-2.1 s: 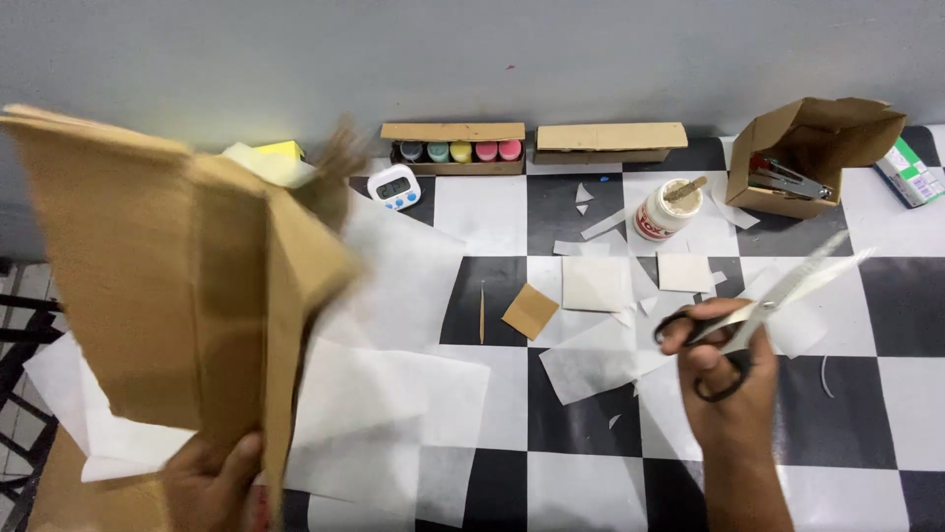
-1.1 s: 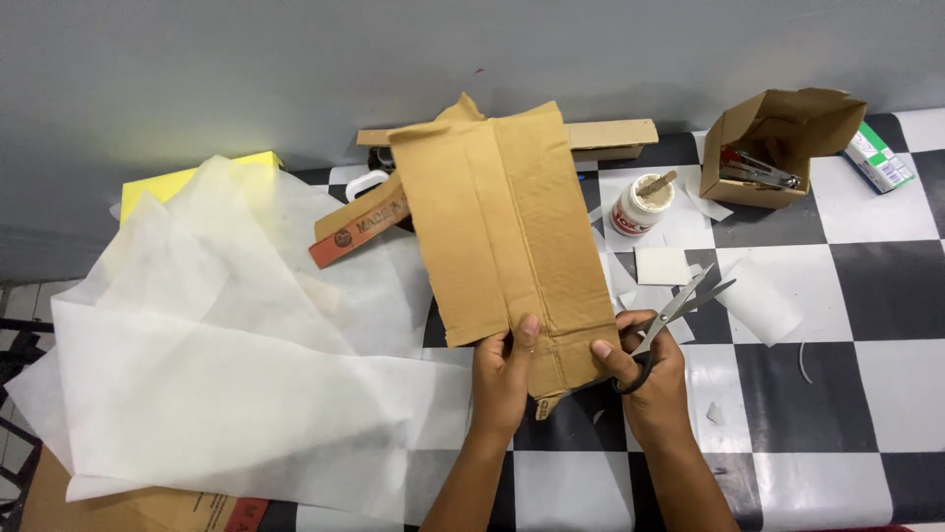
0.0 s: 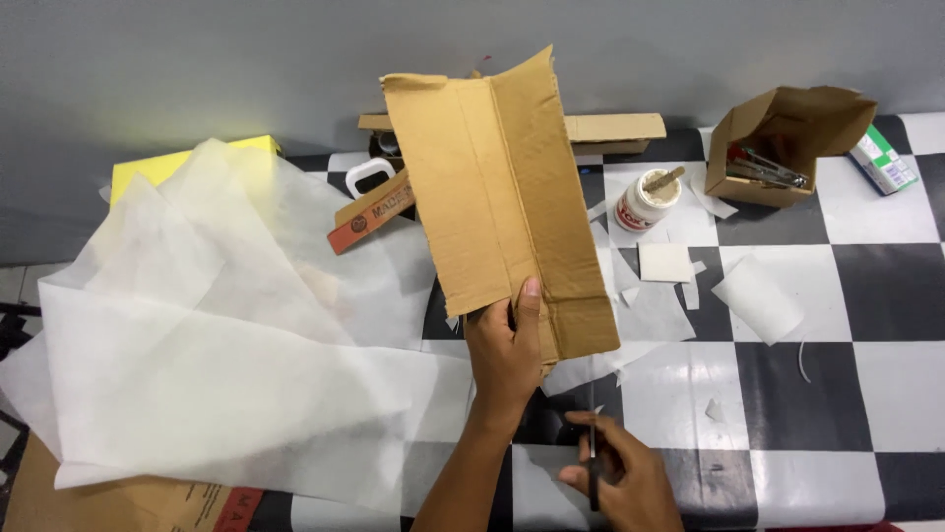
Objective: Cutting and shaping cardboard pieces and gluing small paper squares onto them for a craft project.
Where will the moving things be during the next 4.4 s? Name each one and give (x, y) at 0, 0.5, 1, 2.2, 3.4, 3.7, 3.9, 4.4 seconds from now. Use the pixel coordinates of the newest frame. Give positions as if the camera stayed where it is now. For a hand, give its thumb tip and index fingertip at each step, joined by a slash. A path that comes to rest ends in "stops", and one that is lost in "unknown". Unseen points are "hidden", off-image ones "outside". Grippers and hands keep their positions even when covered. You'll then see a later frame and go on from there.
large folded cardboard piece: (499, 207) (502, 219) (497, 211) (499, 216) (504, 230) (506, 227) (511, 234) (501, 244)
black-handled scissors: (592, 440) (580, 427) (573, 420) (568, 408) (567, 399) stops
left hand: (531, 285)/(538, 286) (539, 299)/(539, 336) (534, 303)/(537, 334) (532, 309)/(532, 342) (538, 323)/(549, 335) (540, 325)/(548, 346) (545, 329)/(554, 332) (520, 311)/(521, 296)
right hand: (554, 471)/(567, 419) (548, 463)/(545, 413) (543, 459)/(544, 411) (536, 453)/(542, 416) (531, 436)/(551, 439) (535, 429)/(542, 414) (531, 432)/(547, 431) (530, 428)/(541, 414)

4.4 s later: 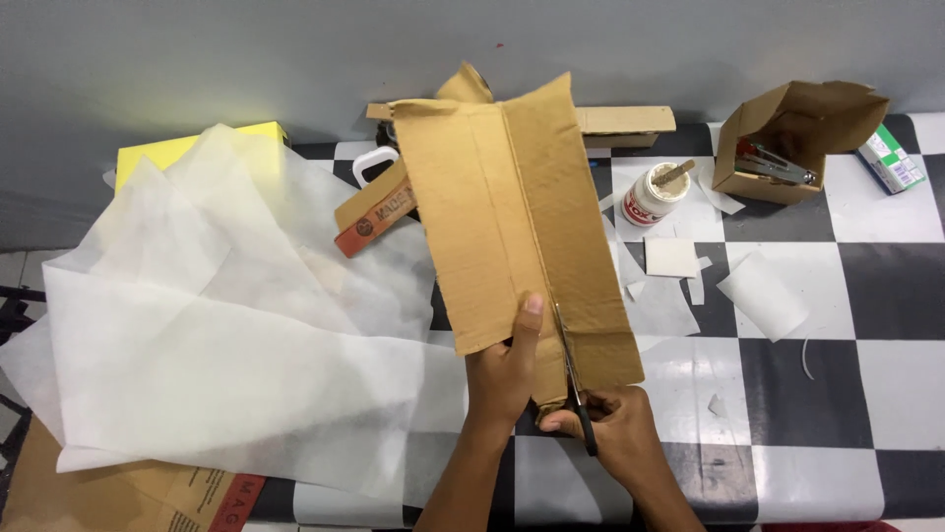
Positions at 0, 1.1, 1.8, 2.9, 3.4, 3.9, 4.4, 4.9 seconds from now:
large folded cardboard piece: (514, 232) (524, 237) (536, 242) (552, 250) (484, 215) (534, 228) (547, 238) (533, 235)
black-handled scissors: (576, 384) (577, 380) (576, 384) (586, 376) (599, 431) (607, 401) (585, 382) (579, 391)
left hand: (531, 299)/(532, 284) (537, 317)/(540, 300) (546, 316)/(549, 302) (562, 336)/(562, 324) (510, 286)/(503, 266) (541, 294)/(541, 285) (545, 301)/(547, 285) (534, 306)/(530, 280)
right hand: (537, 417)/(548, 403) (535, 411)/(560, 364) (531, 409)/(544, 397) (537, 411)/(558, 369) (567, 494)/(599, 430) (584, 462)/(582, 425) (558, 418)/(577, 421) (556, 424)/(561, 398)

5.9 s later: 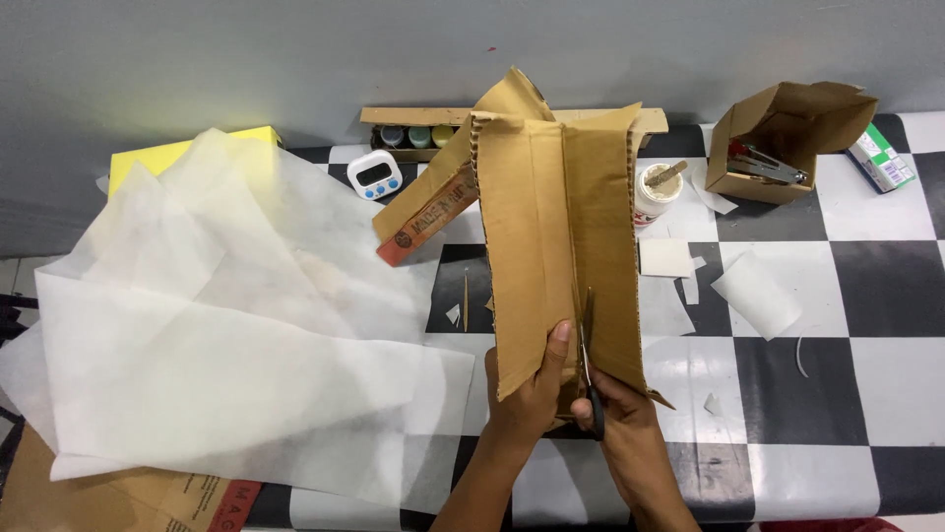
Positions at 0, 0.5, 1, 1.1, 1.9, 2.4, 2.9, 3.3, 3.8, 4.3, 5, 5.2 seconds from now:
large folded cardboard piece: (558, 254) (557, 247) (537, 257) (540, 262) (534, 266) (530, 265) (533, 270) (528, 271) (524, 274) (526, 281) (535, 290) (535, 290)
left hand: (566, 330)/(565, 324) (516, 342)/(548, 316) (532, 309)/(521, 287) (536, 315)/(528, 294) (534, 325)/(533, 320) (531, 323)/(527, 323) (534, 329)/(530, 323) (531, 329)/(525, 329) (531, 328)/(525, 323) (530, 333)/(528, 324) (539, 343)/(538, 331) (538, 345)/(534, 329)
right hand: (575, 401)/(570, 355) (565, 385)/(570, 346) (561, 400)/(562, 368) (561, 401)/(564, 365) (559, 400)/(562, 359) (562, 406)/(583, 392) (560, 397)/(569, 376) (558, 397)/(573, 377) (558, 392)/(572, 367) (563, 393)/(577, 356) (566, 395)/(577, 338) (569, 394)/(576, 335)

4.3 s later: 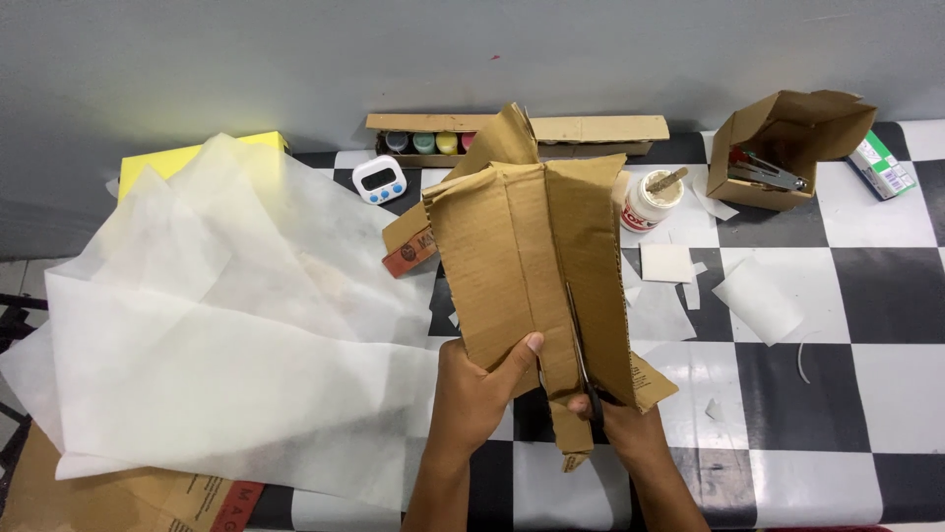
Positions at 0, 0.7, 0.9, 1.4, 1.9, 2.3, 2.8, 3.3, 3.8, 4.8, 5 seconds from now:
large folded cardboard piece: (532, 284) (541, 293) (540, 292) (545, 296) (547, 298) (542, 299) (551, 299) (528, 296) (482, 264) (517, 309) (523, 308)
black-handled scissors: (583, 362) (592, 362) (591, 363) (595, 360) (598, 359) (598, 361) (601, 354) (595, 370) (583, 460) (642, 387) (630, 417)
left hand: (535, 335)/(533, 326) (545, 345)/(543, 333) (543, 347)/(539, 331) (548, 348)/(545, 331) (551, 355)/(552, 341) (552, 353)/(548, 343) (556, 356)/(555, 347) (540, 307)/(527, 272) (479, 262)/(467, 286) (521, 319)/(516, 301) (526, 318)/(525, 301)
right hand: (567, 396)/(581, 360) (570, 397)/(581, 341) (574, 397)/(580, 339) (578, 396)/(590, 332) (582, 392)/(595, 335) (591, 383)/(601, 333) (584, 387)/(591, 339) (576, 383)/(590, 372) (592, 514)/(581, 502) (654, 449)/(606, 404) (627, 468)/(603, 425)

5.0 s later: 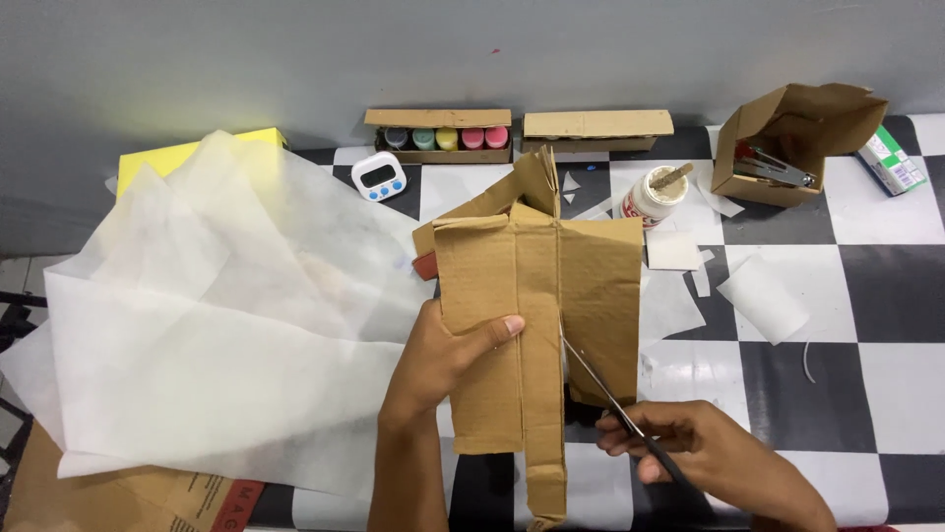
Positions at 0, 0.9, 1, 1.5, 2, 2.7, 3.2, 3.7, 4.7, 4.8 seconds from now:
large folded cardboard piece: (517, 310) (541, 320) (542, 318) (540, 320) (537, 320) (536, 328) (541, 339) (539, 344) (472, 326) (470, 302)
black-handled scissors: (626, 420) (598, 368) (598, 368) (598, 366) (596, 357) (598, 360) (601, 362) (602, 358) (634, 348) (649, 357)
printed cardboard strip: hidden hidden hidden hidden hidden hidden hidden (638, 327) (724, 312) (744, 313)
left hand: (519, 321)/(519, 302) (547, 337)/(537, 317) (548, 337)/(536, 325) (548, 345)/(537, 331) (547, 345)/(539, 333) (549, 358)/(538, 342) (554, 367)/(548, 357) (553, 371)/(545, 370) (472, 336)/(447, 300) (464, 317)/(437, 308)
right hand: (623, 471)/(599, 427) (589, 410)/(571, 380) (584, 408)/(571, 376) (578, 405)/(566, 374) (571, 393)/(580, 401) (576, 400)/(581, 398) (578, 397)/(578, 390) (578, 387)/(590, 399) (609, 393)/(617, 396) (624, 400)/(624, 390)

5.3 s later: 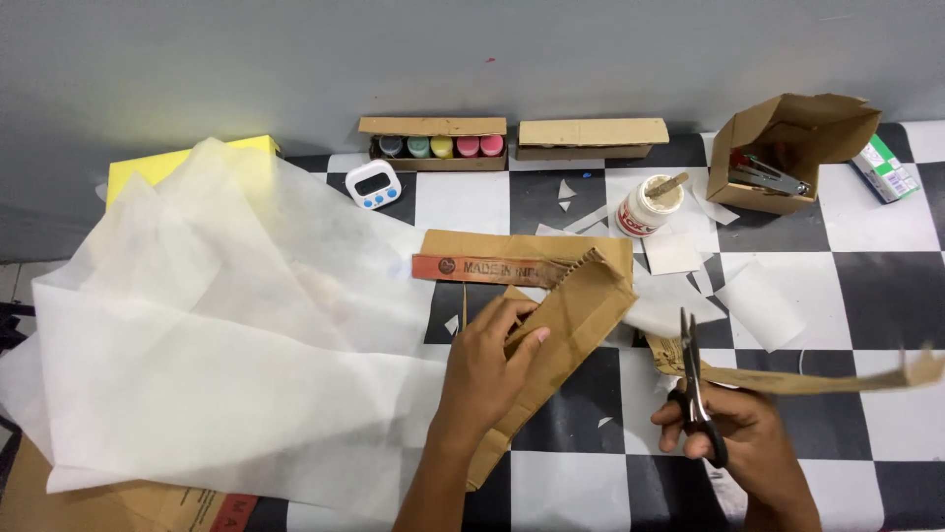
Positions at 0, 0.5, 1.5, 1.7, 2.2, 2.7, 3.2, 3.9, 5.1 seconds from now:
large folded cardboard piece: (554, 328) (536, 301) (239, 238) (235, 295) (245, 308) stops
black-handled scissors: (692, 384) (686, 391) (656, 369) (765, 333) (818, 352) (816, 343) stops
printed cardboard strip: (797, 381) (809, 406) (756, 403) (756, 403) (756, 403) (756, 403) (698, 441) (613, 424) (602, 428)
larger white square: (577, 271) (577, 271) (577, 271) (577, 271) (577, 271) (577, 271) (593, 290) (495, 310) (865, 262)
smaller white square: (672, 253) (672, 253) (672, 253) (672, 253) (672, 253) (672, 253) (672, 253) (604, 290) (587, 287)
translucent white paper offcut: (667, 304) (667, 304) (667, 304) (667, 304) (667, 304) (640, 295) (644, 321) stops
white paper rectangle: (760, 304) (760, 304) (760, 304) (760, 304) (760, 304) (760, 304) (760, 304) (760, 304) (706, 294)
left hand: (542, 331)/(536, 318) (531, 270)/(524, 264) (200, 263)/(162, 248) (197, 289)/(163, 260) (600, 339)/(600, 331) (655, 392)/(682, 359) (594, 328)/(586, 264) (508, 341)/(496, 296) (578, 307)/(590, 268)
right hand: (678, 441)/(662, 418) (674, 445)/(657, 427) (663, 404)/(682, 398) (752, 370)/(783, 335) (802, 379)/(820, 379) (691, 358)/(709, 331) (665, 424)/(688, 423) (571, 363)/(588, 308) (656, 319)/(684, 293)

